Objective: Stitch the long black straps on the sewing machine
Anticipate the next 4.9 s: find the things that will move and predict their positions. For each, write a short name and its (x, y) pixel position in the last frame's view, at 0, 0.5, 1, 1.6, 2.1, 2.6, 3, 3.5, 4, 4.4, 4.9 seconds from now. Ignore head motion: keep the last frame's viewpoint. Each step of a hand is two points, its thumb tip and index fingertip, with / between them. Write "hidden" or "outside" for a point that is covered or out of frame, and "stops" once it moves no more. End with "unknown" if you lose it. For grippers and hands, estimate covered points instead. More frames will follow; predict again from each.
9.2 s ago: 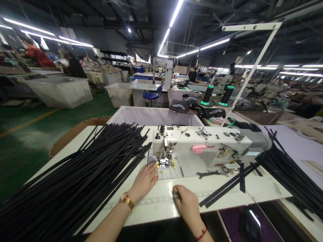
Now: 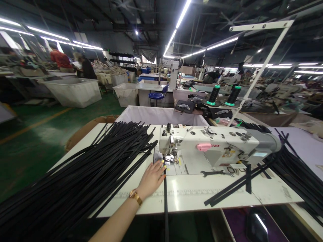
long black strap: (166, 200) (165, 191) (165, 180) hidden hidden hidden hidden hidden hidden hidden hidden
long black strap: (240, 184) (240, 184) (240, 184) (241, 182) (239, 176) (239, 175) (246, 203) (207, 207) (174, 210) (174, 198) (168, 193)
small thread snips: hidden hidden hidden hidden hidden hidden hidden hidden (184, 224) (184, 203) (176, 189)

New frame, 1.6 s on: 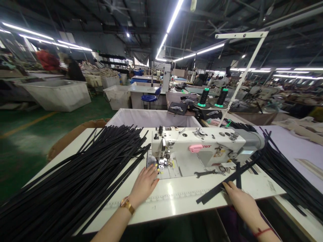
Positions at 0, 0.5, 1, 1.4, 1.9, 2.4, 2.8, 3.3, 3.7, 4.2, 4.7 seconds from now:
long black strap: (231, 179) (229, 174) (229, 173) (235, 200) (200, 208) (167, 215) (167, 203) (161, 197) (158, 190) (159, 192) (160, 194)
small thread snips: hidden hidden hidden hidden hidden (178, 228) (178, 207) (169, 193) (165, 184) (164, 179) (165, 179)
right hand: (237, 192)/(223, 182) (228, 183)/(220, 179) (226, 180)/(216, 176) (194, 210)/(191, 213) unknown

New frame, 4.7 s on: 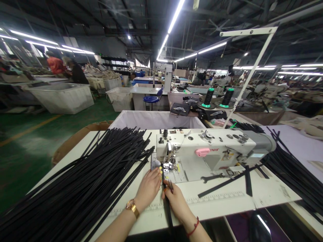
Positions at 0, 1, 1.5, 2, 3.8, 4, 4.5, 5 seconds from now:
long black strap: (167, 202) (164, 190) (163, 177) (166, 190) (171, 197) (173, 210) stops
small thread snips: (171, 186) (172, 186) hidden hidden (183, 202) (173, 192) (153, 172) (154, 174)
left hand: (159, 180)/(164, 173) (159, 179)/(165, 172) (162, 179)/(165, 171) (159, 180)/(165, 172) (148, 168)/(149, 170) (145, 170)/(147, 172) stops
right hand: (166, 190)/(162, 188) (165, 187)/(162, 181) unknown

